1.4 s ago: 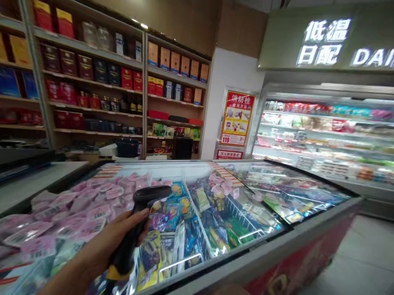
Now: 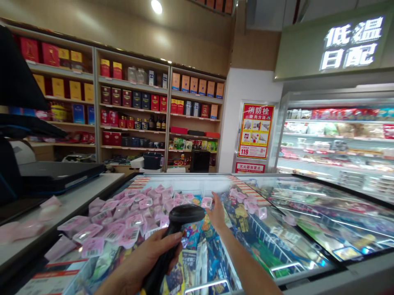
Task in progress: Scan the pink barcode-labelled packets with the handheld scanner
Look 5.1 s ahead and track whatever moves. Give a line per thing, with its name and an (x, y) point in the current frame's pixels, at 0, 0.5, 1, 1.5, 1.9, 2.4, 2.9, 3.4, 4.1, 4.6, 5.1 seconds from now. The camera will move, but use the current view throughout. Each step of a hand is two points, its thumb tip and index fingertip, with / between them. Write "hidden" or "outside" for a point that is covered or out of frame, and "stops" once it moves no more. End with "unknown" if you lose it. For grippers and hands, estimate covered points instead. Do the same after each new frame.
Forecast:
black and yellow barcode scanner: (172, 238) (161, 238) (143, 231) (163, 230) (198, 228) (212, 227) (195, 226) (182, 229) (173, 227) (196, 231) (193, 232)
small pink packet: (207, 202) (198, 204) (188, 197) (186, 196) (186, 196) (186, 196) (186, 196) (186, 196) hidden hidden hidden
small pink packet: hidden hidden hidden hidden hidden (242, 205) (222, 201) (215, 205) hidden hidden hidden
small pink packet: hidden hidden hidden hidden hidden hidden (248, 207) (248, 207) (248, 207) (247, 207) (228, 204)
left hand: (184, 232)/(179, 245) (174, 229)/(171, 242) (155, 224)/(155, 230) (174, 223)/(172, 237) (207, 221)/(204, 231) (223, 219)/(220, 227) (205, 220)/(201, 229) (194, 221)/(190, 230) (185, 220)/(183, 229) (206, 221)/(204, 231) (204, 223)/(201, 234)
right hand: (209, 207)/(212, 193) (200, 207)/(204, 194) (191, 199)/(193, 195) (204, 194)/(204, 189) (242, 200)/(247, 192) (244, 211)/(245, 200) (225, 207)/(225, 199) (217, 210)/(218, 200) (203, 212)/(204, 197) (248, 208)/(248, 204) (232, 204)/(232, 206)

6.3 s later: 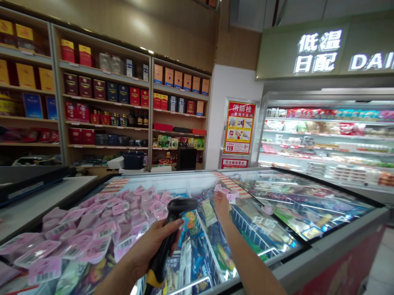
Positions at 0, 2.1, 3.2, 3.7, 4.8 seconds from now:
black and yellow barcode scanner: (170, 231) (150, 236) (166, 226) (162, 234) (154, 232)
small pink packet: (219, 189) (184, 205) hidden hidden hidden
small pink packet: hidden (220, 193) hidden (204, 202) (179, 196)
left hand: (182, 220)/(179, 231) (165, 220)/(162, 235) (176, 219)/(172, 231) (174, 224)/(170, 239) (167, 220)/(163, 234)
right hand: (219, 196)/(221, 192) (185, 201)/(184, 202) unknown

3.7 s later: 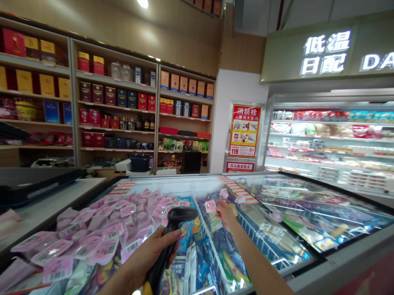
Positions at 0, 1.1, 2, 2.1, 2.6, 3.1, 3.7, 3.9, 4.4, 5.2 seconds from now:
black and yellow barcode scanner: (169, 238) (161, 235) (175, 223) (174, 225) (169, 229) (164, 230) (182, 227) (182, 227) (171, 232) (152, 255)
small pink packet: (211, 206) (186, 200) hidden hidden hidden hidden hidden hidden hidden hidden
small pink packet: (223, 193) (223, 193) (216, 197) (215, 197) (202, 205) (192, 210) hidden hidden hidden hidden
small pink packet: (240, 199) (240, 199) (240, 199) (240, 199) (240, 199) (240, 199) (242, 197) (240, 197) (218, 200) (189, 215)
left hand: (181, 228)/(177, 243) (174, 224)/(170, 238) (184, 216)/(181, 227) (183, 216)/(181, 228) (181, 219)/(178, 233) (176, 221)/(171, 235) (192, 220)/(189, 233) (192, 220)/(189, 232) (182, 223)/(179, 236) (165, 246)/(161, 260)
right hand: (217, 208)/(217, 203) (204, 201)/(202, 201) unknown

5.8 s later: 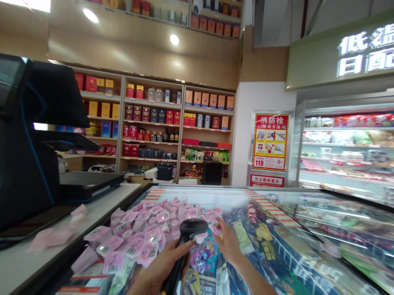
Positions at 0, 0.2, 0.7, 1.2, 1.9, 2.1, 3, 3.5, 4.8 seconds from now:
black and yellow barcode scanner: (184, 247) (182, 245) (183, 257) (181, 256) (201, 249) (190, 243) (188, 251) (185, 246) (190, 247)
small pink packet: hidden hidden (217, 222) (225, 221) (234, 222) (255, 221) stops
small pink packet: hidden hidden hidden hidden hidden hidden (218, 224) (230, 220) (269, 221)
left hand: (191, 241)/(189, 255) (190, 241)/(190, 251) (188, 243)/(192, 254) (189, 239)/(195, 249) (204, 242)/(206, 255) (196, 235)/(200, 241) (193, 249)/(194, 256) (192, 243)/(193, 254) (200, 248)/(196, 266)
right hand: (215, 234)/(214, 221) (216, 227)/(216, 220) (217, 227)/(215, 219) (226, 224)/(226, 221) (238, 228)/(238, 217) (254, 225)/(257, 218) (219, 233)/(218, 217) (233, 228)/(235, 212) (218, 218)/(219, 205)

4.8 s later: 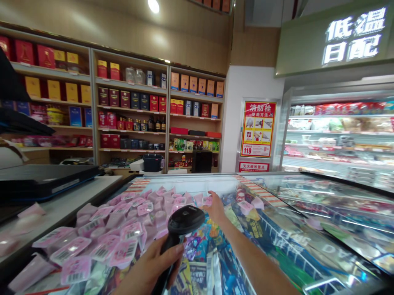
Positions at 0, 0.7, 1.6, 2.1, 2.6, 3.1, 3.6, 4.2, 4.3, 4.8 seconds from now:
black and yellow barcode scanner: (174, 242) (178, 246) (153, 249) (158, 250) (178, 259) (172, 259) (174, 258) (155, 242) (151, 244) (149, 247)
small pink packet: (208, 201) (218, 209) (255, 207) (255, 207) (255, 207) (255, 207) (255, 207) hidden hidden hidden
small pink packet: hidden hidden (189, 225) (217, 211) (222, 208) (219, 206) (217, 206) (234, 205) (229, 203) (237, 209)
left hand: (185, 242)/(181, 263) (189, 244)/(185, 269) (165, 243)/(169, 250) (171, 248)/(169, 270) (190, 257)/(189, 284) (184, 256)/(182, 284) (187, 259)/(184, 285) (169, 231)/(169, 243) (164, 233)/(166, 243) (160, 239)/(162, 250)
right hand: (208, 206)/(209, 192) (218, 214)/(218, 198) (189, 234)/(196, 208) (215, 214)/(218, 198) (220, 212)/(224, 197) (218, 210)/(223, 195) (217, 210)/(222, 193) (232, 208)/(234, 199) (226, 206)/(228, 197) (191, 216)/(195, 199)

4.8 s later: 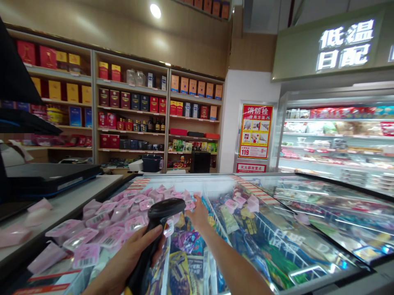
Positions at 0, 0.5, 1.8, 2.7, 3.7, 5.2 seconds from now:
black and yellow barcode scanner: (153, 233) (164, 239) (153, 230) (161, 236) (151, 229) (162, 235)
small pink packet: (190, 206) (205, 205) (256, 215) stops
small pink packet: (198, 197) (198, 197) (197, 196) (204, 202) (208, 200) (213, 199)
left hand: (163, 227)/(164, 236) (175, 234)/(170, 254) (163, 225)/(164, 235) (171, 231)/(170, 248) (164, 219)/(162, 231) (175, 222)/(173, 240)
right hand: (189, 212)/(193, 197) (210, 213)/(209, 197) (197, 200)/(202, 193) (208, 209)/(205, 200) (208, 204)/(208, 197) (213, 207)/(215, 204)

